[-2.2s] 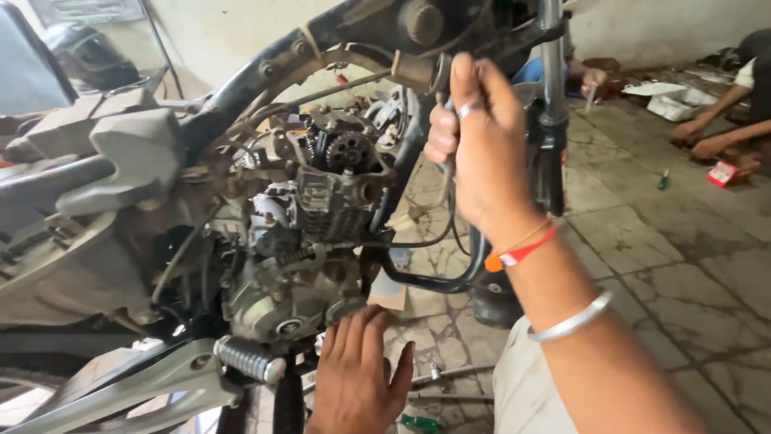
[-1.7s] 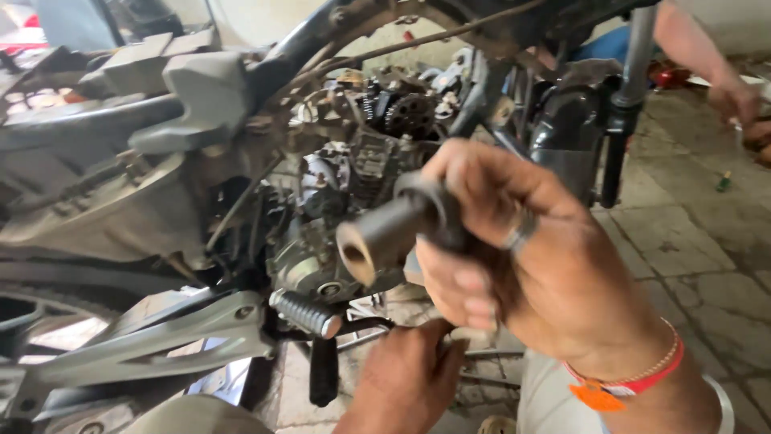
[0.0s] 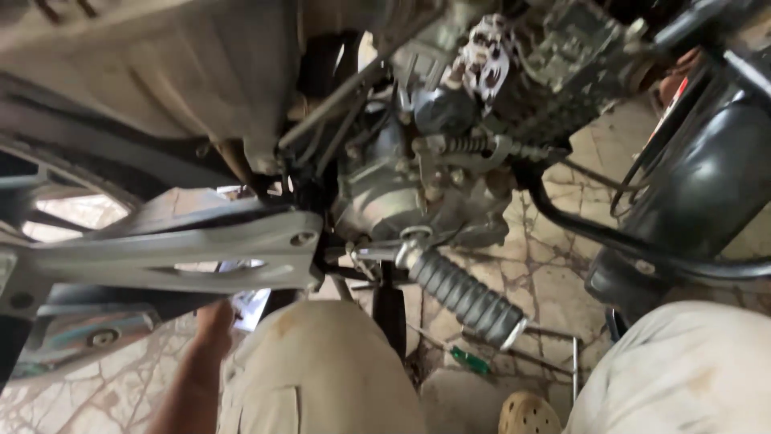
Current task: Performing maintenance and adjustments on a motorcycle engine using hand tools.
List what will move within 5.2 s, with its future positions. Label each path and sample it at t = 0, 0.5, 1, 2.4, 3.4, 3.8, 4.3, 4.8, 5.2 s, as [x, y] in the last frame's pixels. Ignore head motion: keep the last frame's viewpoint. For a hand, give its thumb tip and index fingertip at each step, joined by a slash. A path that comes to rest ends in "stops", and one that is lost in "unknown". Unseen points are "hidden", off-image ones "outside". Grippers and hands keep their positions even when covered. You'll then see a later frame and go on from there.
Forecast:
kick-start lever with ribbed rubber grip: [466, 298] [466, 298] [466, 298] [569, 205] hidden hidden hidden hidden hidden
left hand: [224, 286]/[229, 289] [224, 313]/[207, 307] unknown

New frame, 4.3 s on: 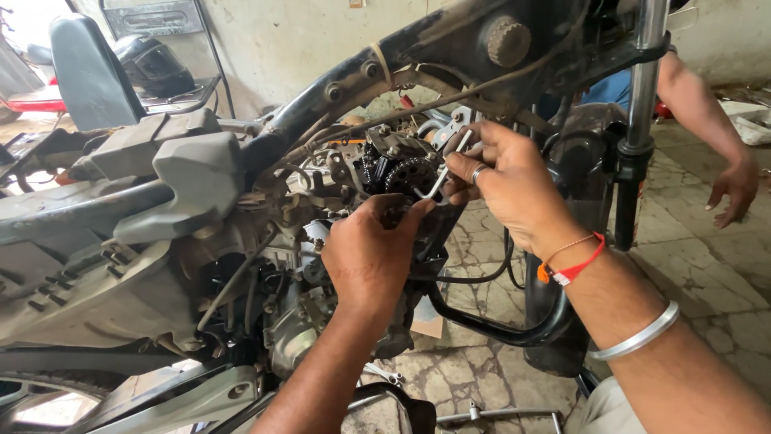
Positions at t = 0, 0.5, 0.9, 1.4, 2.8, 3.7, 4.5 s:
left hand: [428, 205]/[401, 203] [432, 200]/[383, 180] [435, 204]/[376, 179] [432, 202]/[383, 187] [295, 162]/[307, 180] [287, 174]/[275, 188] [287, 181]/[275, 193]
right hand: [449, 162]/[442, 145] [444, 166]/[440, 150] [444, 167]/[437, 152] [446, 165]/[438, 151] [483, 200]/[477, 186] [431, 272]/[415, 246] [428, 275]/[419, 244]

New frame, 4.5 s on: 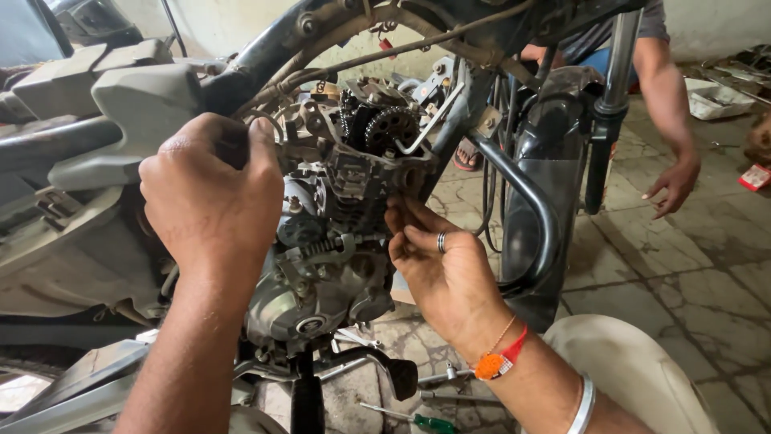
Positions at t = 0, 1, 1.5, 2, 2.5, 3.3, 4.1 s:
left hand: [260, 119]/[246, 136] [262, 119]/[248, 135] [233, 146]/[222, 175] [144, 362]/[120, 365] [327, 391]/[265, 336] [321, 399]/[267, 357] [311, 393]/[269, 357]
right hand: [413, 230]/[403, 199] [387, 248]/[404, 199] [403, 246]/[410, 205] [433, 219]/[432, 200] [504, 185]/[463, 190] [496, 180]/[453, 191] [493, 202]/[454, 209]

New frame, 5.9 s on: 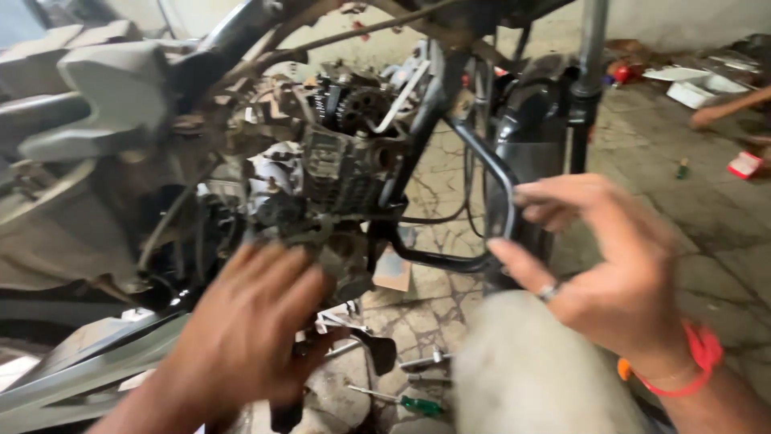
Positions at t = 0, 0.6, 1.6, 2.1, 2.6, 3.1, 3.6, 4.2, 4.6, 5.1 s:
left hand: [339, 329]/[316, 297] [359, 242]/[326, 245] [348, 302]/[336, 292] [352, 302]/[311, 319] [356, 256]/[337, 270] [349, 248]/[326, 271] [344, 254]/[310, 284] [341, 300]/[307, 306] [296, 401]/[275, 368] [300, 310]/[270, 295]
right hand: [498, 244]/[519, 199] [671, 147]/[677, 141] [373, 310]/[379, 303] outside [437, 381]/[436, 377] [381, 319]/[384, 315] [366, 307]/[370, 308] [367, 327]/[365, 322] [372, 339]/[374, 335] [433, 365]/[436, 360]

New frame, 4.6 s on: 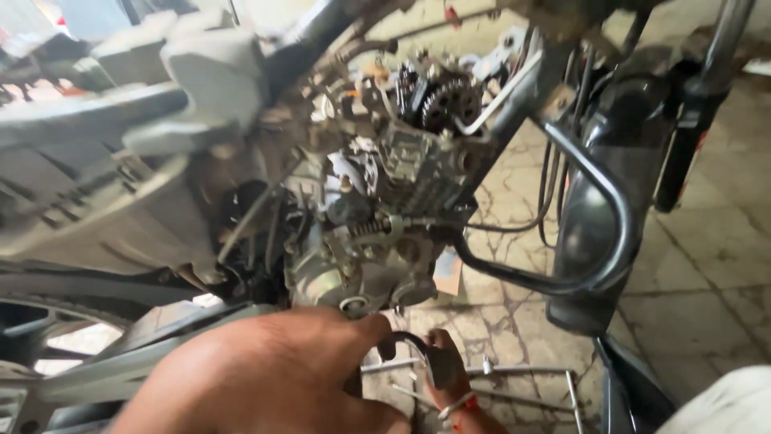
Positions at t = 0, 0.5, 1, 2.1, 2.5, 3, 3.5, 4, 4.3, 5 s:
silver ring spanner: hidden [464, 382] [402, 207] [397, 232] [380, 228] [374, 195] [367, 195] [364, 205] [376, 192] [387, 201]
left hand: [387, 420]/[355, 378] [383, 318]/[345, 298] [407, 191]/[410, 199] [359, 169]/[370, 177] [369, 194]/[358, 209] [397, 209]/[352, 156] [402, 205]/[360, 147] [401, 194]/[351, 147] [412, 188]/[353, 156] [411, 202]/[386, 248]
right hand: [420, 344]/[422, 339] [486, 377]/[488, 372] [417, 209]/[425, 194] [432, 222]/[411, 267] [396, 242]/[391, 272] [378, 226]/[372, 238] [362, 209]/[341, 227] [361, 229]/[345, 229] [388, 239]/[377, 241] [410, 243]/[399, 251]

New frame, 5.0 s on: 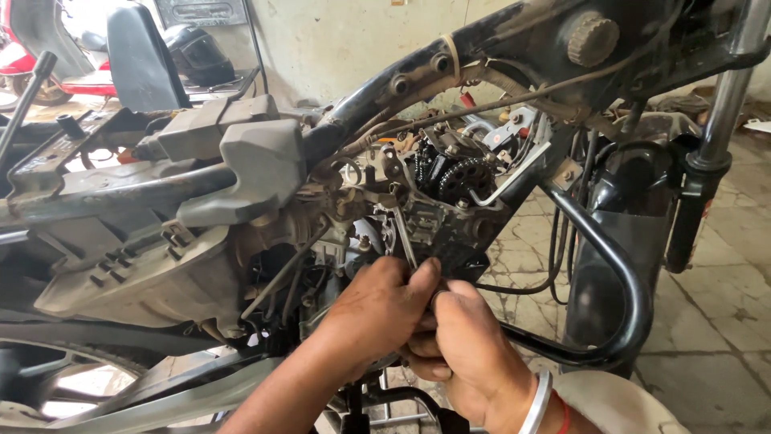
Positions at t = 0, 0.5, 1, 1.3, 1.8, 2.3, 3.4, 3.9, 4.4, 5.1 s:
silver ring spanner: [412, 258] [420, 207] [432, 136] [441, 191] [410, 260] [425, 162] [429, 166] [424, 257] [443, 188] [529, 216]
left hand: [436, 262]/[409, 303] [435, 197]/[460, 256] [426, 257]/[379, 200] [418, 260]/[383, 202] [388, 275]/[379, 201] [401, 262]/[374, 191] [401, 265]/[372, 197] [398, 274]/[371, 200] [402, 258]/[378, 204] [388, 199]/[394, 180]
right hand: [433, 299]/[423, 308] [454, 224]/[458, 258] [453, 68]/[466, 92] [468, 172]/[477, 204] [411, 319]/[424, 305] [447, 143]/[463, 181] [455, 151]/[475, 173] [432, 292]/[450, 299] [462, 190]/[476, 214] [587, 207]/[569, 229]

